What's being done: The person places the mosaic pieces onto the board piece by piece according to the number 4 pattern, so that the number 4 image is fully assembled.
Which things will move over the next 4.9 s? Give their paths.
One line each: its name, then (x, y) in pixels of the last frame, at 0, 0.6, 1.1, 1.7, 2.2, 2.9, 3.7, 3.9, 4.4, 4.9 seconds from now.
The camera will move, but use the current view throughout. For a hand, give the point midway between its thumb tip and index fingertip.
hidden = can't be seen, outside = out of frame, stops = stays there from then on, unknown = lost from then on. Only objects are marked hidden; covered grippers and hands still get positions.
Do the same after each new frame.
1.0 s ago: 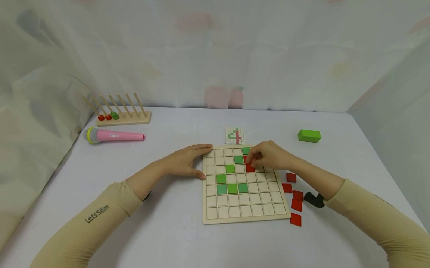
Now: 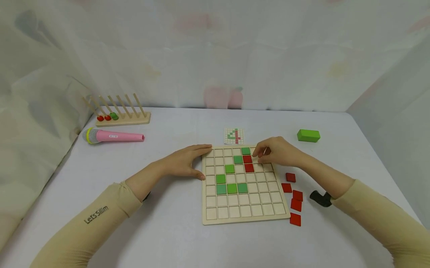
red square mosaic tile: (290, 177) (290, 177) (290, 177) (290, 177) (290, 177) (291, 174) (270, 170) (264, 170) (253, 174) (251, 177)
right hand: (252, 160) (276, 165) (287, 173) (287, 178) (287, 178) (289, 175) (266, 170) (259, 171) (249, 172) (247, 175)

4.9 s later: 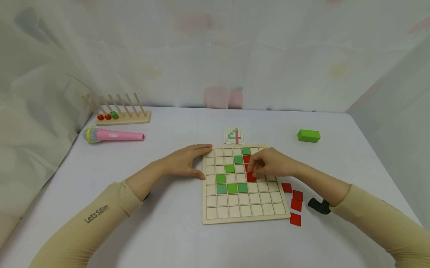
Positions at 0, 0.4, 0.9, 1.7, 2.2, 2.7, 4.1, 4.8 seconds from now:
red square mosaic tile: (287, 188) (287, 188) (287, 188) (287, 188) (287, 188) (286, 187) (283, 173) (262, 179)
right hand: (248, 175) (247, 175) (251, 171) (276, 173) (283, 182) (282, 187) (279, 174) (257, 178)

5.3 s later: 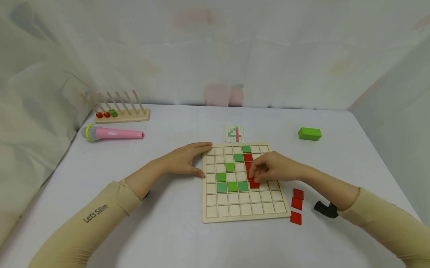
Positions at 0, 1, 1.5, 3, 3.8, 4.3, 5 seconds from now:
red square mosaic tile: (298, 194) (298, 194) (298, 194) (298, 194) (296, 187) (277, 177) (259, 190)
right hand: (249, 181) (249, 183) (262, 178) (295, 196) (294, 188) (274, 180) (256, 188)

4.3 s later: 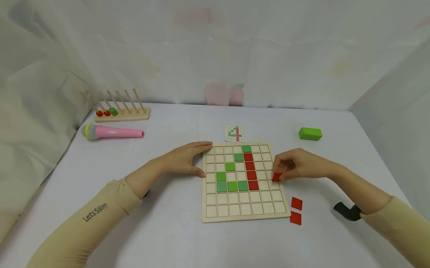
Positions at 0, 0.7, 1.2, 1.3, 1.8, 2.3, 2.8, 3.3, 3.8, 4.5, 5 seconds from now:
red square mosaic tile: (277, 177) (259, 189) (255, 196) stops
red square mosaic tile: (297, 203) (297, 203) (297, 203) (297, 203) (297, 203) (297, 203) (297, 203) (297, 203) (297, 203) (296, 200) (288, 182)
right hand: (274, 180) (256, 188) (253, 194) (253, 195) (263, 187) (278, 184) (289, 192) (293, 203) (292, 204) (292, 201) (286, 184)

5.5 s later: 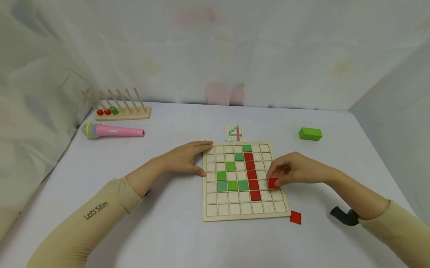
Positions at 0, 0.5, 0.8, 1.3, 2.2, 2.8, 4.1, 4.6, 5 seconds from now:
red square mosaic tile: (273, 183) (261, 197) (259, 203) (258, 206) stops
red square mosaic tile: (296, 217) (296, 217) (296, 217) (296, 217) (296, 217) (296, 217) (298, 200) (290, 179) (278, 176)
right hand: (268, 184) (256, 194) (254, 200) (254, 204) (265, 203) (293, 213) (293, 203) (286, 179) (273, 176)

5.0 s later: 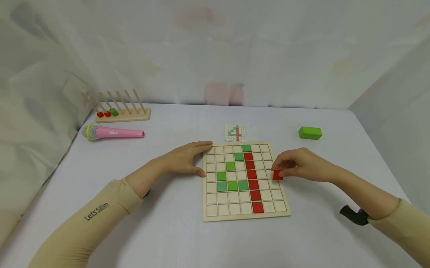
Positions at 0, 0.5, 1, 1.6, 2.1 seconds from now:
red square mosaic tile: (277, 175) (268, 177) (265, 180) (264, 185) (265, 185)
right hand: (273, 176) (263, 176) (259, 179) (260, 184) (259, 183)

